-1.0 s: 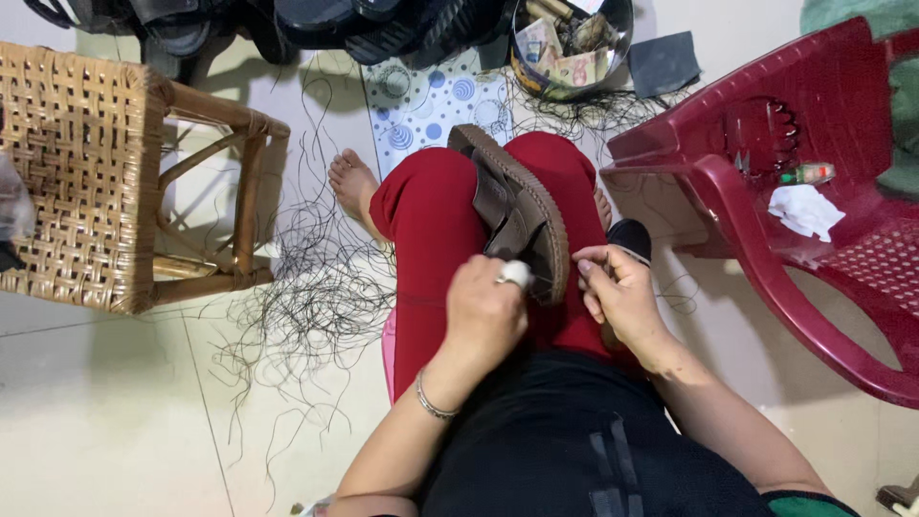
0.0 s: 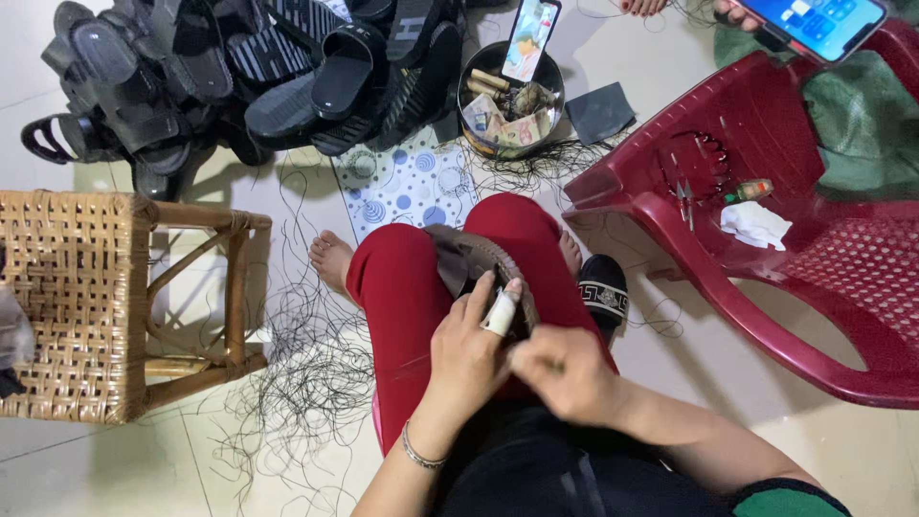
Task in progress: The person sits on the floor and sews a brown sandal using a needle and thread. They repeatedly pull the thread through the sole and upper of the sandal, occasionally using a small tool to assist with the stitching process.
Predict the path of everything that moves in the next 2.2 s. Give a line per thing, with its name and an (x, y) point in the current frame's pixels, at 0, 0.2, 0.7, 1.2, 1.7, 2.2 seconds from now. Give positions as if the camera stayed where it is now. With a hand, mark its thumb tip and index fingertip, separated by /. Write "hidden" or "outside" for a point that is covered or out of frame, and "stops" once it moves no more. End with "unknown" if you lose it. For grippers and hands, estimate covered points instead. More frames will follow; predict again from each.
wooden-handled stitching awl: (554, 368) (550, 377) (669, 277) (571, 323) (562, 337) (600, 313)
left hand: (527, 338)/(514, 283) (520, 350)/(495, 289) (519, 332)/(508, 330) (454, 333)/(445, 325) (516, 331)/(502, 323) (518, 329)/(509, 335)
right hand: (515, 362)/(517, 365) (509, 376)/(509, 376) (682, 213)/(686, 205) (534, 305)/(533, 295) (521, 322)/(525, 311) (567, 305)/(562, 299)

